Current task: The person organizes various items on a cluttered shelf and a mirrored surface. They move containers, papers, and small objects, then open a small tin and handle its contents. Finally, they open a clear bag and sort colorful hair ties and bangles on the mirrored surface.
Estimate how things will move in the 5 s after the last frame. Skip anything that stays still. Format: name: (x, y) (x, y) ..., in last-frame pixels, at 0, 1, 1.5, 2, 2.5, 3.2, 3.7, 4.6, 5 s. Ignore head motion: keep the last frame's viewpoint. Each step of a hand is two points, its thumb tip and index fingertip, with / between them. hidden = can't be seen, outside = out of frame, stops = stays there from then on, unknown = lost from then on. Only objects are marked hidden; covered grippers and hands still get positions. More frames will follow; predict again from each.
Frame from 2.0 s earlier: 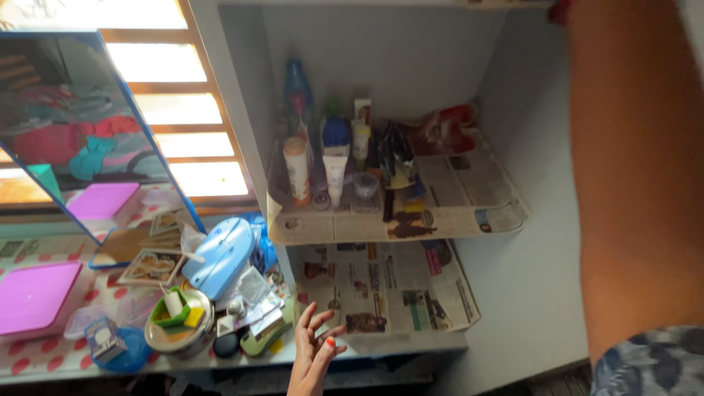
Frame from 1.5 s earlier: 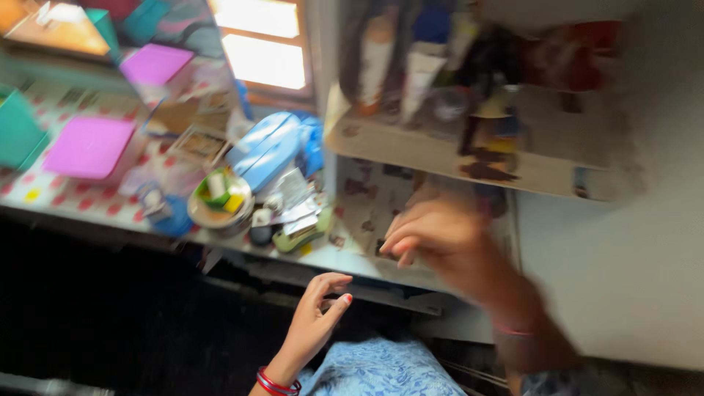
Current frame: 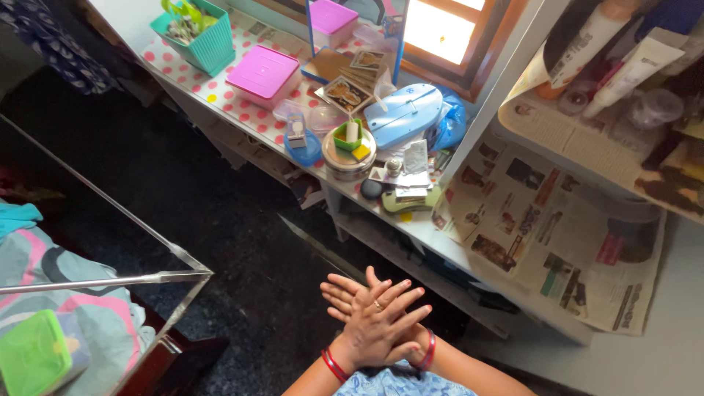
light blue oval plastic mirror: (403, 117) (403, 117) (404, 110) (417, 80) (327, 303) (412, 358) outside outside outside
left hand: (419, 343)/(427, 303) (318, 301)/(285, 270) (327, 277)/(290, 255) (324, 272)/(292, 244) (314, 273)/(295, 236) (355, 281)/(358, 241) (418, 290)/(409, 252) (420, 293)/(410, 253) (418, 303)/(415, 266)
right hand: (371, 268)/(330, 276) (405, 168)/(406, 156) (426, 113)/(436, 109) (424, 105)/(435, 95) (357, 321)/(355, 286) outside/(447, 388) outside outside outside

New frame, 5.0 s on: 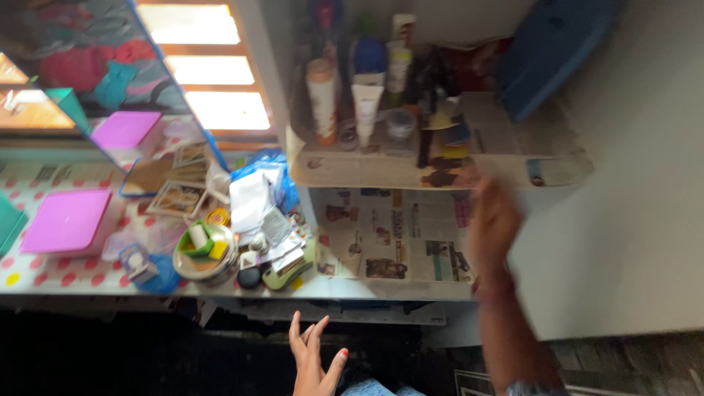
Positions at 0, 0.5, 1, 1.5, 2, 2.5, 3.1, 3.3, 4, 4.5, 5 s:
small blue light bulb box: (136, 263) (136, 263) (136, 263) (136, 263) (103, 272) (108, 269) (309, 252) (448, 179) (507, 148) hidden hidden
left hand: (343, 351)/(324, 319) (369, 391)/(355, 347) (295, 356)/(272, 332) (214, 335)/(216, 331) (143, 279)/(110, 299) (123, 292)/(124, 287) (318, 313)/(322, 281) (328, 310)/(328, 285) (314, 314)/(314, 294) (300, 316)/(298, 300) (177, 306)/(168, 307)
right hand: (480, 192)/(470, 188) (296, 360)/(274, 388) (301, 344)/(279, 368) (319, 326)/(309, 329) (315, 306)/(308, 309) (304, 308)/(298, 309) (341, 290)/(346, 275) (456, 222)/(470, 210) (503, 168)/(517, 172) (511, 190)/(517, 182) (359, 278)/(360, 275)

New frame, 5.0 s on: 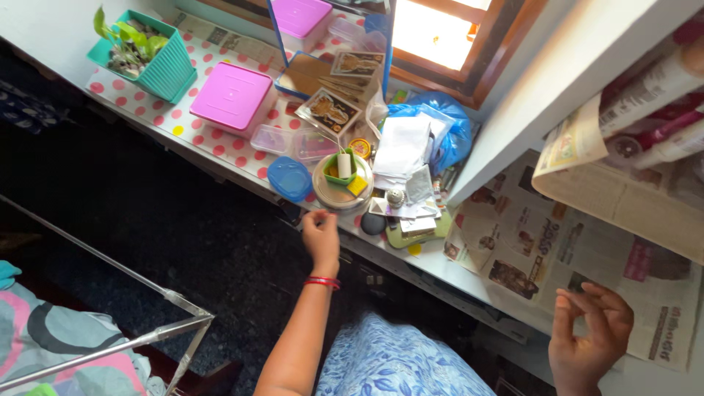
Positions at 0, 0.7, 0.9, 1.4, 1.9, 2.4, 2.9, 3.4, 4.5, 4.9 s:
deity picture card with white back: (329, 112) (329, 112) (329, 112) (329, 112) (329, 112) (329, 112) (329, 112) (329, 112) (384, 202) (536, 320)
left hand: (333, 216)/(325, 213) (298, 166)/(286, 150) (310, 158)/(293, 132) (316, 162)/(305, 126) (320, 174)/(314, 153) (438, 305)/(461, 275) (268, 145)/(268, 146) (309, 132)/(310, 131) (325, 172)/(346, 181) (461, 253)/(477, 270)
right hand: (563, 297)/(566, 295) (507, 280)/(509, 278) (498, 273)/(502, 267) (487, 265)/(491, 259) (461, 259)/(456, 252) (447, 257)/(410, 246) (411, 255)/(383, 254) (415, 257)/(400, 256) (426, 262)/(435, 235) (556, 323)/(575, 306)

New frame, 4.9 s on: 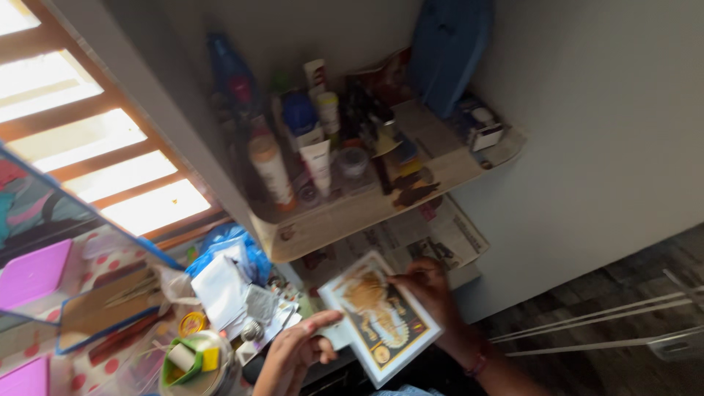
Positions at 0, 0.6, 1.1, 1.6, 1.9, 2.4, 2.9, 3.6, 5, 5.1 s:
deity picture card with white back: (380, 317) (552, 109) (552, 112) (559, 98) (557, 117) (532, 91) (534, 73) hidden hidden hidden
small silvery plastic packet: (261, 303) (261, 303) (261, 303) (261, 303) (261, 303) (261, 303) (261, 303) (261, 303) (268, 289) (267, 285)
left hand: (307, 325)/(334, 318) (352, 309)/(366, 297) (348, 311)/(360, 299) (351, 311)/(363, 298) (350, 313)/(360, 300) (348, 321)/(357, 307) (348, 332)/(356, 316) outside/(280, 386) outside outside
right hand: (398, 301)/(392, 282) (553, 150)/(560, 148) (555, 150)/(560, 149) (557, 143)/(562, 138) (562, 151)/(567, 147) (534, 149)/(535, 132) (510, 151)/(524, 123) (353, 309)/(337, 304) (268, 291)/(271, 285) (268, 289)/(270, 283)

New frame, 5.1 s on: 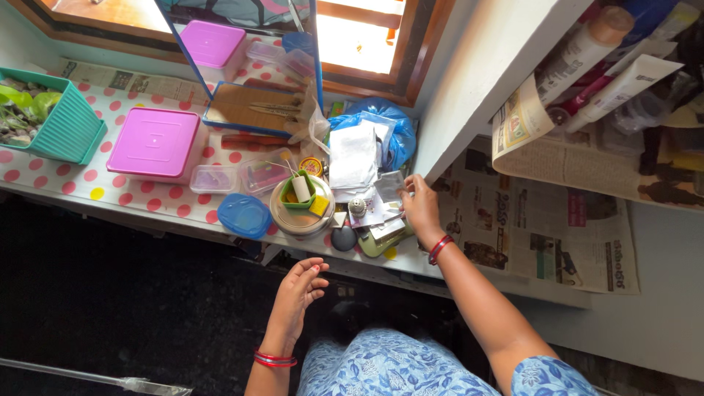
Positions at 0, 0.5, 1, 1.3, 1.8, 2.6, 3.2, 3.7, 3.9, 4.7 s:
small silvery plastic packet: (391, 186) (384, 188) (397, 188) (403, 205) (413, 192) stops
left hand: (315, 268)/(322, 262) (323, 261)/(329, 255) (322, 259)/(329, 254) (321, 259)/(328, 254) (322, 261)/(329, 255) (314, 264)/(320, 258) (332, 276)/(332, 270) (361, 297)/(357, 292) (368, 292)/(361, 287) (329, 281)/(328, 274)
right hand: (398, 191)/(403, 186) (395, 190)/(400, 186) (405, 196)/(405, 196) (414, 215)/(415, 214) (415, 205)/(418, 207) (367, 177)/(377, 156) (363, 245)/(360, 236) (394, 321)/(387, 318) (419, 329)/(412, 325) (351, 248)/(340, 221)

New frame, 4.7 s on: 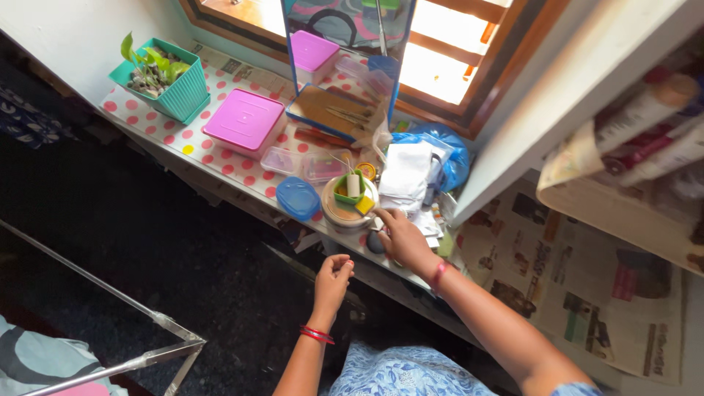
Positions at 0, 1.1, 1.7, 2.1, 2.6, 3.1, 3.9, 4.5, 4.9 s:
small green cup with thread spool and yellow piece: (351, 189) (381, 189) (462, 261) (469, 266) (462, 279) hidden hidden hidden hidden
round steel tin: (350, 201) (343, 187) (352, 190) (336, 210) (292, 342) outside outside outside outside
left hand: (350, 262)/(349, 258) (339, 210)/(332, 213) (336, 204)/(317, 210) (315, 226)/(306, 227) (278, 336)/(286, 321) outside outside outside outside
right hand: (378, 236)/(374, 210) (390, 229)/(399, 210) (456, 292)/(469, 282) (465, 290)/(477, 278) (464, 292)/(483, 276) outside/(295, 378) outside outside outside

